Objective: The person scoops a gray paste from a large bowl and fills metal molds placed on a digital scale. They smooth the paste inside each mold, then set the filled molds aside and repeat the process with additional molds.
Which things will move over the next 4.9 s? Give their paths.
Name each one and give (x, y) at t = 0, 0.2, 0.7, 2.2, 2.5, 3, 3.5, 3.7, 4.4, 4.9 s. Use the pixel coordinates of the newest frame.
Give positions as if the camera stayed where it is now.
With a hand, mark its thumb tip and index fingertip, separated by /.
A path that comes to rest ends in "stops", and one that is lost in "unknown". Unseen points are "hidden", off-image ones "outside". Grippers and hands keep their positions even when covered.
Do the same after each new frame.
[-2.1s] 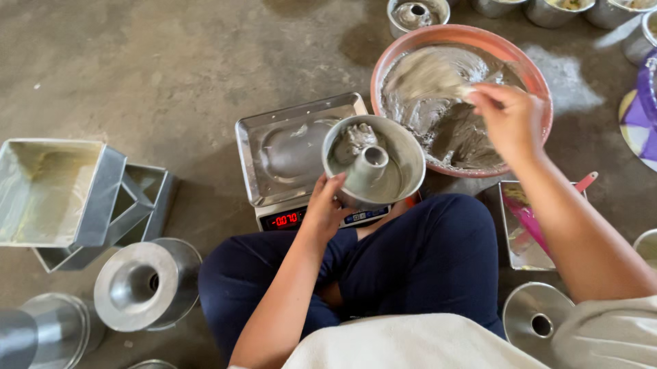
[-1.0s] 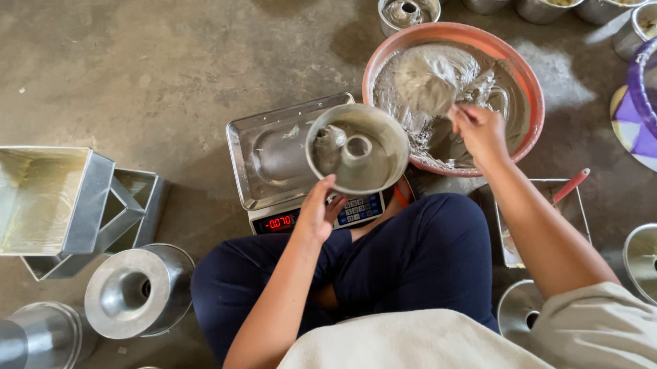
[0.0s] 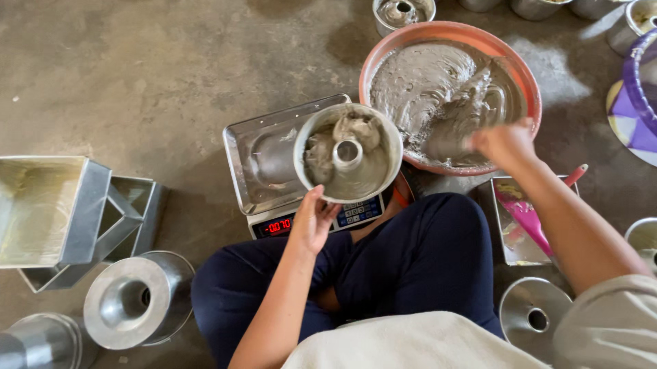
white plastic scoop spoon: (457, 141) (475, 129) (420, 131) (487, 142) (481, 140) (345, 132) (325, 162) (367, 114) (304, 157) (314, 162)
round metal tube mold: (347, 155) (333, 161) (327, 158) (310, 145) (310, 145) (310, 145) (319, 140) (319, 142) (317, 145) (325, 148)
left hand: (318, 188)/(323, 184) (301, 198)/(306, 193) (307, 194)/(309, 190) (250, 209)/(244, 199) (254, 204)/(250, 194) (285, 185)/(276, 177) (309, 190)/(296, 176) (302, 194)/(290, 181) (295, 173)/(282, 161) (284, 152)/(284, 143)
right hand: (473, 143)/(473, 145) (497, 131)/(495, 134) (437, 140)/(434, 143) (518, 162)/(507, 155) (502, 158)/(500, 162) (389, 142)/(371, 140) (347, 164)/(345, 161) (403, 131)/(399, 130) (317, 147)/(324, 148) (309, 146)/(311, 141)

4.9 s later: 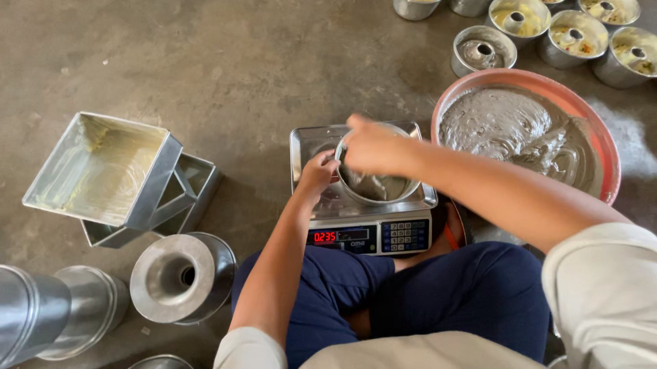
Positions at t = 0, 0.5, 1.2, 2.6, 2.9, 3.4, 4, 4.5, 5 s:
white plastic scoop spoon: (372, 180) (352, 135) (346, 144) (363, 143) (383, 153) (394, 116) (410, 114) (296, 160) (284, 167)
round metal tube mold: (378, 166) (360, 160) (360, 166) (342, 157) (349, 157) (235, 135) outside stops
left hand: (338, 162)/(338, 153) (338, 194)/(331, 192) (321, 172)/(314, 167) (312, 177)/(308, 179) (355, 188)/(350, 189) (230, 171)/(222, 169) (342, 59)/(341, 26) (226, 253)/(193, 231) (219, 243)/(171, 216)
right hand: (370, 164)/(373, 158) (375, 110)/(386, 98) (359, 138)/(360, 128) (392, 150)/(387, 147) (415, 171)/(412, 165) (418, 152)/(410, 143) (429, 149)/(414, 147) (316, 195)/(312, 198) (307, 208)/(302, 211)

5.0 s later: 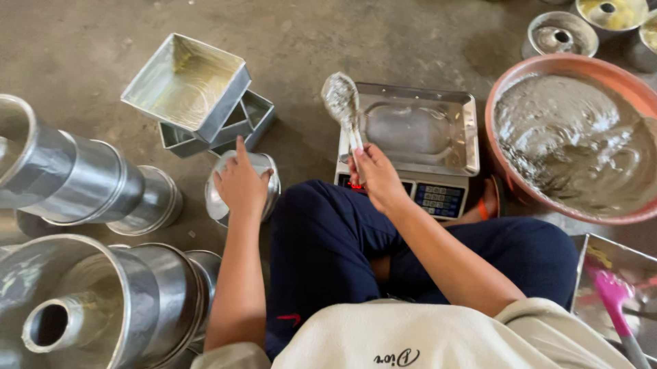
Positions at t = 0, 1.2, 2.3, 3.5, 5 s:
white plastic scoop spoon: (346, 111) (527, 127) (520, 180) (506, 118) (543, 98)
round metal tube mold: hidden (437, 165) (404, 151) (486, 157) (466, 148)
left hand: (271, 175)/(238, 140) (391, 154)/(403, 153) (365, 143)/(377, 149) (469, 155)/(437, 142) (432, 161)/(425, 162)
right hand: (358, 152)/(353, 155) (509, 161)/(503, 156) (533, 188)/(534, 190) (561, 118)/(539, 113) (573, 124)/(579, 122)

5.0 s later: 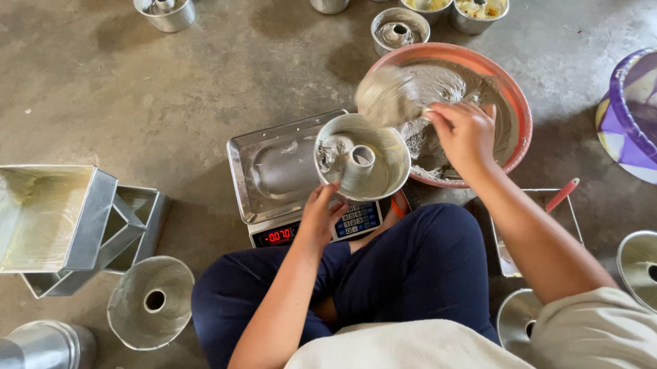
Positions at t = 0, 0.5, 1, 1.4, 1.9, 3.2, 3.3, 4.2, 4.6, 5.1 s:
white plastic scoop spoon: (396, 100) (377, 124) (446, 153) (448, 168) (403, 104) (488, 164) (490, 153) (477, 161) (317, 152) (317, 173)
round metal tube mold: (361, 158) (365, 159) (344, 168) (326, 171) (337, 163) (310, 159) (310, 159) (310, 159) (315, 158) (317, 154)
left hand: (334, 184)/(332, 184) (344, 191)/(321, 182) (317, 201)/(322, 198) (301, 207)/(306, 197) (315, 199)/(320, 194) (267, 223)/(262, 214) (258, 220)/(253, 212) (256, 211)/(252, 201) (294, 181)/(288, 177) (301, 194)/(298, 185)
right hand: (430, 116)/(434, 112) (416, 119)/(405, 117) (459, 148)/(457, 148) (468, 165)/(465, 168) (427, 123)/(428, 121) (523, 183)/(507, 168) (523, 177)/(509, 164) (498, 168)/(502, 175) (354, 159)/(344, 155) (340, 178)/(338, 174)

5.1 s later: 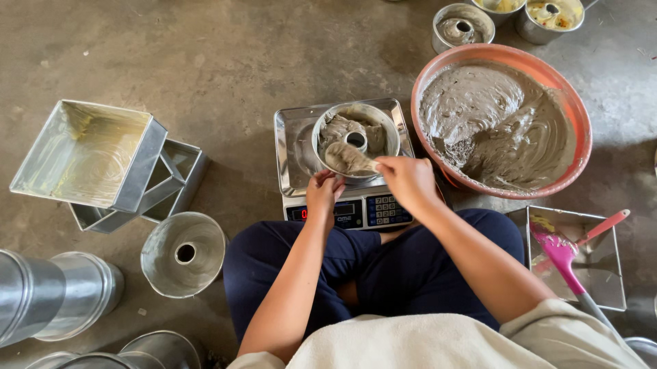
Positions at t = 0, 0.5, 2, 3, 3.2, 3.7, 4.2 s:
white plastic scoop spoon: (355, 160) (465, 127) (323, 121) (333, 116) (315, 123) (320, 129) (358, 143)
round metal tube mold: (355, 141) (351, 146) (349, 139) (337, 148) (333, 145) (331, 149) (328, 144)
left hand: (332, 179)/(329, 170) (312, 179)/(311, 170) (303, 149)/(303, 149) (308, 170)/(304, 170) (295, 141)/(288, 135) (293, 147)/(286, 138) (347, 178)/(344, 176)
right hand: (378, 168)/(376, 164) (487, 131)/(481, 130) (338, 115)/(330, 104) (357, 104)/(359, 106) (333, 108)/(333, 107) (339, 115)/(337, 115) (388, 155)/(383, 151)

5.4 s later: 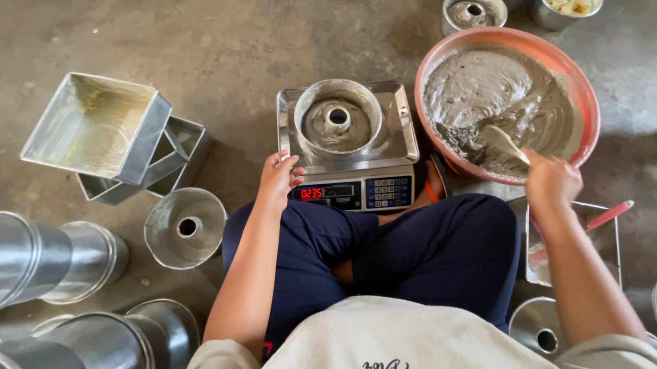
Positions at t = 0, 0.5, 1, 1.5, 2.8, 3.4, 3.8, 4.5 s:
white plastic scoop spoon: (507, 145) (451, 103) (474, 91) (483, 92) (471, 147) (460, 145) (465, 59) (415, 97)
round metal tube mold: (338, 119) (325, 116) (247, 146) outside stops
round metal tube mold: (186, 228) (186, 228) (186, 228) (186, 228) (361, 141) (345, 145) (393, 131) (418, 134)
left hand: (296, 158)/(288, 153) (303, 140)/(297, 138) (244, 168)/(240, 165) (286, 92)/(278, 67) (320, 160)/(335, 168) (311, 157)/(312, 159) (360, 136)/(354, 138) (382, 137)/(359, 136)
right hand: (532, 163)/(525, 157) (472, 125)/(469, 111) (486, 121)/(490, 109) (495, 121)/(498, 109) (495, 144)/(481, 145) (477, 154)/(479, 156) (479, 89)/(479, 82) (460, 86)/(444, 84)

